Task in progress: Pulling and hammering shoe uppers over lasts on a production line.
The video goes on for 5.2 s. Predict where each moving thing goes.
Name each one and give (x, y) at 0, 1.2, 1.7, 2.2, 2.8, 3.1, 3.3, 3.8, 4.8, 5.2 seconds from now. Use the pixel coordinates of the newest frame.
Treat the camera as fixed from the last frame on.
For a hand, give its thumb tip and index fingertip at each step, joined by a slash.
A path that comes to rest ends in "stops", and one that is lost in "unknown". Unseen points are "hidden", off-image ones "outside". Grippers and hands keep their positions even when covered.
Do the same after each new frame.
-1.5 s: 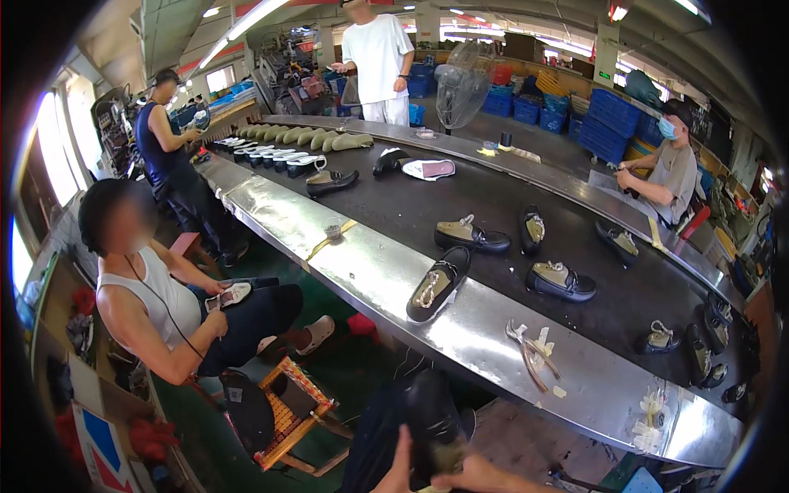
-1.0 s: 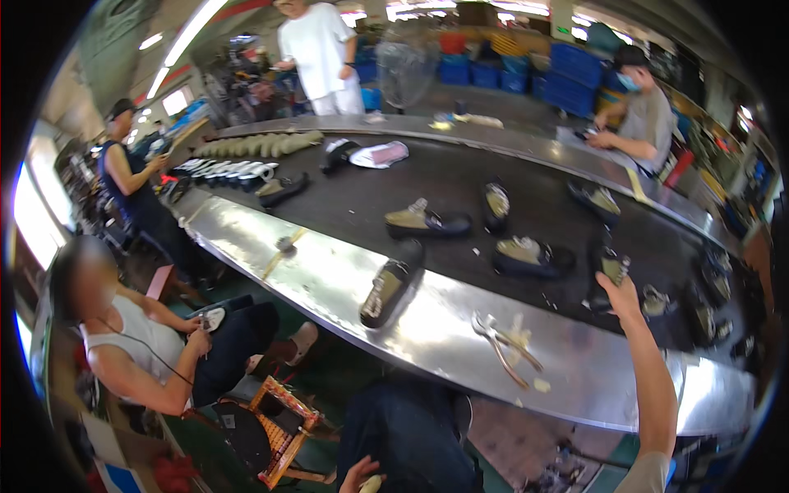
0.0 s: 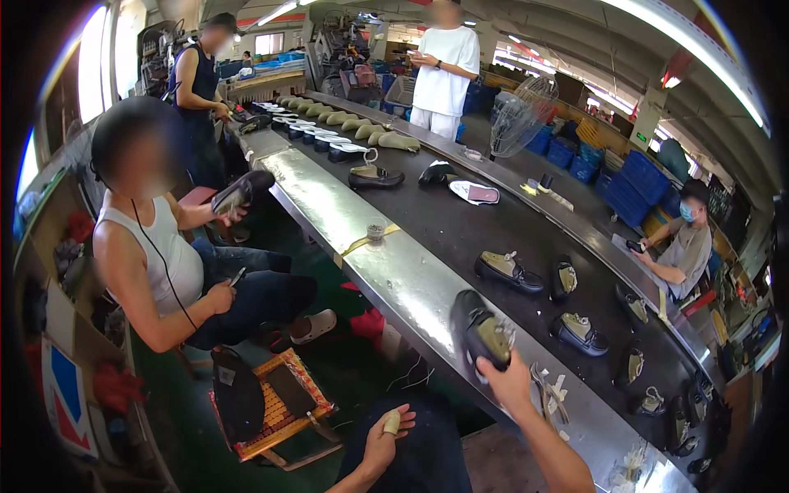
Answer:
black and olive loafer: (481, 335) (424, 468) (424, 473) (428, 467) (433, 469) (424, 475) (424, 473) (423, 468) (441, 478) (426, 465)
metal lasting pliers: (544, 394) (545, 386) (452, 440) (478, 441) (454, 469) (452, 467) (466, 457) (468, 451) (483, 451) (461, 485)
left hand: (396, 413)/(409, 406) (418, 443)/(422, 422) (432, 446)/(432, 427) (422, 445)/(420, 424) (423, 451)/(425, 432) (425, 449)/(427, 436) (420, 450)/(425, 433) (413, 465)/(419, 437) (401, 453)/(409, 439) (394, 439)/(410, 447)
right hand: (477, 366)/(501, 349) (532, 404)/(535, 399) (446, 445)/(454, 435) (458, 457)/(456, 455) (439, 481)/(437, 487) (440, 489)/(436, 492) (447, 473)/(448, 470) (440, 474)/(448, 463) (465, 473)/(464, 465) outside

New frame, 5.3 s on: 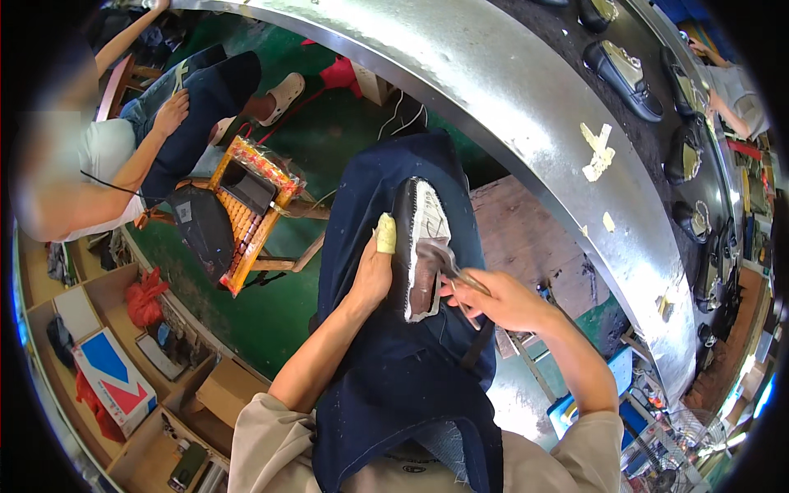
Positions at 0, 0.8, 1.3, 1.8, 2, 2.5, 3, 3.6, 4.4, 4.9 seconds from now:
black and olive loafer: (422, 249) (419, 250) (402, 250) (403, 243) (403, 243) (410, 246) (414, 245) (409, 249) (423, 242) (398, 249)
metal lasting pliers: (454, 271) (442, 260) (418, 257) (444, 257) (430, 266) (434, 282) (417, 270) (439, 248) (449, 205) (484, 239)
left hand: (380, 220)/(399, 218) (386, 237)/(394, 214) (376, 240)/(384, 218) (392, 232)/(382, 218) (394, 232)/(385, 220) (398, 254)/(383, 224) (420, 284)/(376, 220) (386, 226)/(396, 208) (434, 237)/(402, 198) (336, 195)/(384, 196)
right hand: (451, 291)/(448, 294) (440, 278)/(438, 282) (415, 274)/(438, 269) (439, 276)/(451, 279) (432, 289)/(454, 280) (435, 306)/(454, 304) (436, 288)/(443, 275) (440, 263)/(451, 268) (443, 229)/(460, 219) (480, 237)/(472, 245)

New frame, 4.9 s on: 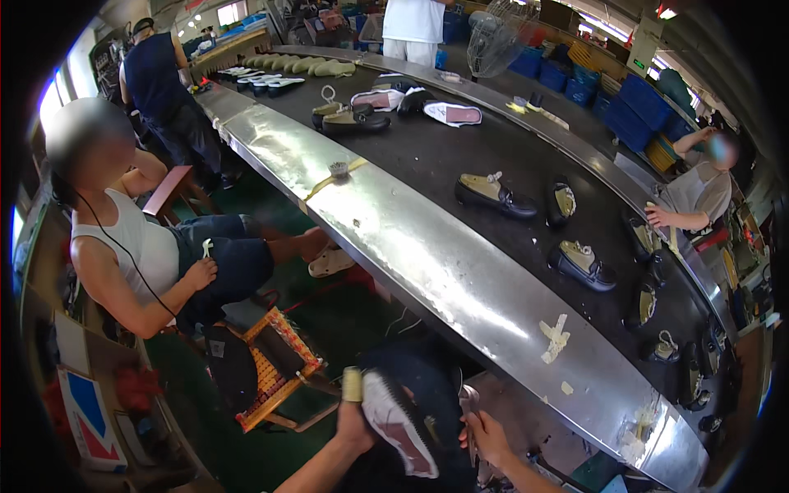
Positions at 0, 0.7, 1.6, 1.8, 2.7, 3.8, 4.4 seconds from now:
black and olive loafer: (399, 423) (406, 408) (412, 408) (419, 405) (389, 414) (409, 430) (404, 431)
metal lasting pliers: (471, 417) (435, 420) (423, 430) (431, 435) (398, 448) (437, 434) (414, 432)
left hand: (355, 378)/(392, 383) (417, 445)/(385, 403) (417, 451)/(386, 409) (421, 452)/(387, 408) (379, 416)/(396, 421) (398, 453)/(387, 422) (389, 419)/(384, 397)
right hand: (468, 415)/(461, 422) (441, 435)/(444, 429) (436, 440)/(434, 434) (442, 441)/(450, 432) (393, 462)/(402, 466) (440, 448)/(452, 442) (412, 443)/(426, 444)

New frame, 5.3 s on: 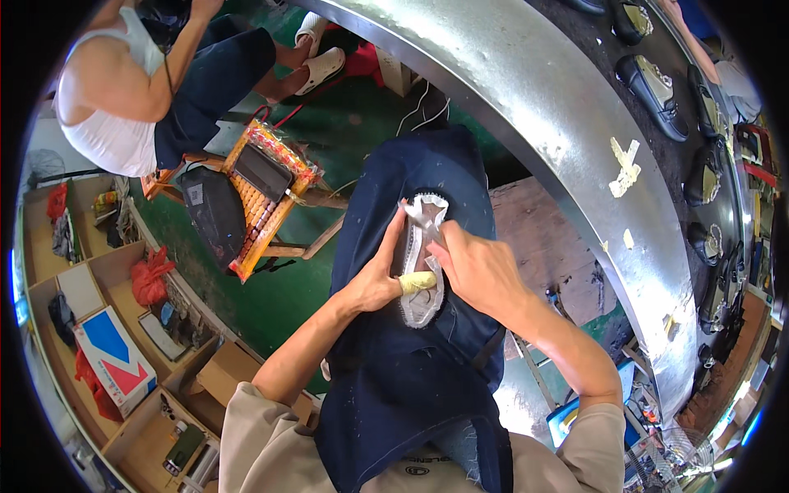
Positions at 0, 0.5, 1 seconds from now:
black and olive loafer: (423, 260) (425, 264) (404, 265)
metal lasting pliers: (430, 228) (494, 248) (435, 265)
left hand: (429, 280)/(400, 204) (430, 296)/(406, 224) (362, 258)/(395, 258)
right hand: (432, 248)/(451, 246) (443, 292)/(468, 262) (404, 310)/(426, 282)

